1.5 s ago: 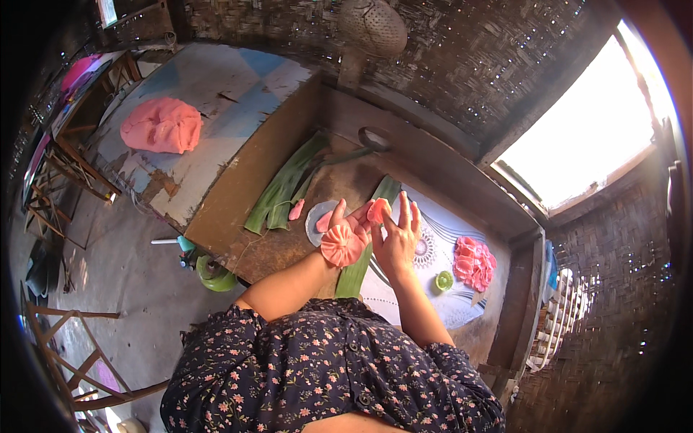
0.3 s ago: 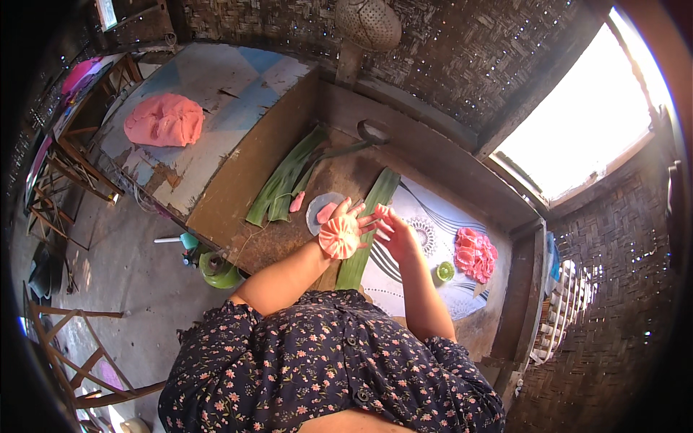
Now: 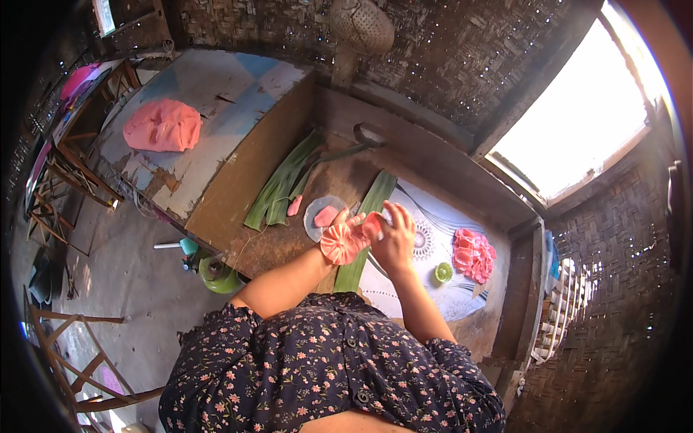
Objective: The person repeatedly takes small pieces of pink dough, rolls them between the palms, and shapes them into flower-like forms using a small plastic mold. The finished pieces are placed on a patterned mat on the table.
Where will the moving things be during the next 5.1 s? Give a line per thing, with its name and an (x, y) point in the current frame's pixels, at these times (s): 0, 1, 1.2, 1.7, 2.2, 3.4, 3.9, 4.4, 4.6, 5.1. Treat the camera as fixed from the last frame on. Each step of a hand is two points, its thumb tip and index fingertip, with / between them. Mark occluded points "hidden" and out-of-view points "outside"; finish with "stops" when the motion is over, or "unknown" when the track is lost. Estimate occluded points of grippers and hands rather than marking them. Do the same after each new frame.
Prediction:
pleated pink dough flower: (340, 244) (338, 247) (337, 245) (337, 243) (333, 238) (357, 221) (332, 230) (342, 234) (342, 245) (421, 213)
small pink dough disc: (372, 226) (373, 226) (372, 226) (373, 222) hidden (362, 224) (339, 231) (348, 235) hidden hidden
left hand: (345, 207)/(366, 211) (347, 205)/(375, 215) (345, 205)/(376, 218) (344, 203)/(375, 212) (332, 201)/(348, 207) (313, 185)/(323, 188) (316, 183)/(338, 175) (317, 181)/(335, 166) (326, 188)/(348, 179) (345, 241)/(358, 218)
right hand: (372, 225)/(379, 213) (385, 220)/(389, 197) (384, 218)/(389, 195) (368, 239)/(376, 216) (392, 215)/(371, 216) (375, 236)/(382, 206) (366, 240)/(344, 223) (382, 220)/(368, 212) (350, 241)/(341, 226) (418, 211)/(431, 197)

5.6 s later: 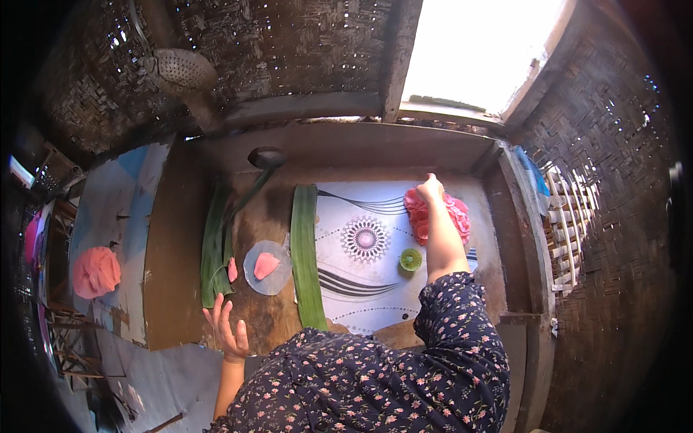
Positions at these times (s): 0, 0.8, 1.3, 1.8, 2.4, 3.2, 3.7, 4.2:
pink dough lump: (265, 265) (265, 265) (265, 265) (265, 265) (265, 265) (266, 267) (280, 232) hidden
small pink dough scrap: (232, 270) (232, 270) (232, 270) (232, 270) hidden hidden (249, 268) hidden
left hand: (240, 324)/(228, 303) (239, 308)/(233, 298) (216, 289)/(216, 274) (188, 264)/(218, 229) (163, 299)/(169, 260) (236, 257)/(237, 256) (242, 258)/(248, 251) (240, 255)/(235, 245)
right hand: (420, 186)/(429, 173) (403, 272)/(412, 252) (379, 263)/(385, 242) (237, 318)/(225, 262) (180, 376)/(142, 301) (268, 272)/(262, 261) (280, 220)/(281, 225) (233, 250)/(247, 252)

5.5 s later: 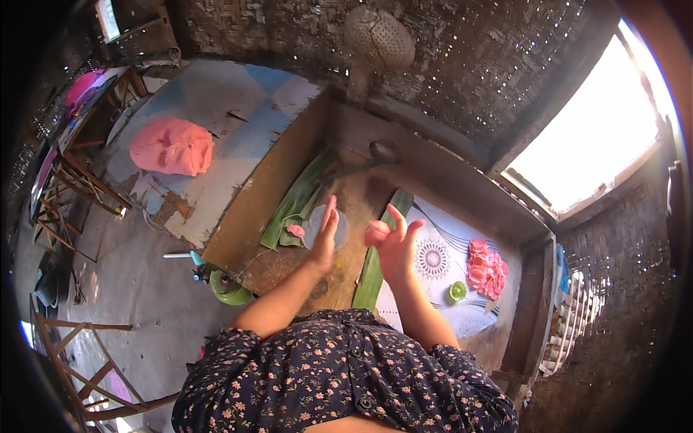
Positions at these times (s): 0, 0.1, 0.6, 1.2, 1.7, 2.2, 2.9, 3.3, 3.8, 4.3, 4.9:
pink dough lump: (376, 233) hidden hidden hidden hidden hidden hidden hidden (377, 267) (395, 279) (374, 243)
round clear plastic sheet: (324, 228) (324, 228) (324, 228) (324, 228) (324, 228) (324, 228) (324, 228) (324, 228) (324, 228) (328, 231) (368, 234)
left hand: (333, 212)/(329, 199) (323, 204)/(326, 186) (352, 258)/(380, 181) (335, 209)/(367, 177) (316, 225)/(357, 176) (341, 240)/(384, 208) (357, 230)/(391, 231) (314, 272)/(325, 213) (357, 223)/(344, 222) (334, 221)/(328, 211) (371, 219)/(366, 212)
right hand: (423, 224)/(388, 210) (340, 267)/(351, 209) (325, 239)/(382, 161) (343, 235)/(396, 171) (341, 329)/(358, 215) (341, 322)/(371, 218) (397, 244)/(401, 197) (333, 262)/(347, 215) (380, 259)/(383, 258) (396, 279)/(399, 272) (369, 247)/(371, 235)

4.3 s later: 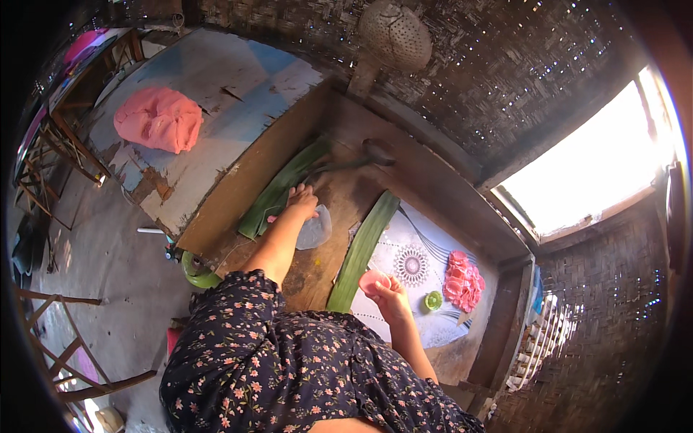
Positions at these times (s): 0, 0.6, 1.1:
pink dough lump: (374, 283) (358, 245) (354, 272)
round clear plastic sheet: (312, 226) (358, 241) (350, 270)
left hand: (317, 215)/(312, 204) (358, 221)/(353, 212) (317, 311)/(334, 313)
right hand: (376, 283)/(378, 276) (353, 250)/(356, 236) (350, 273)/(351, 267)

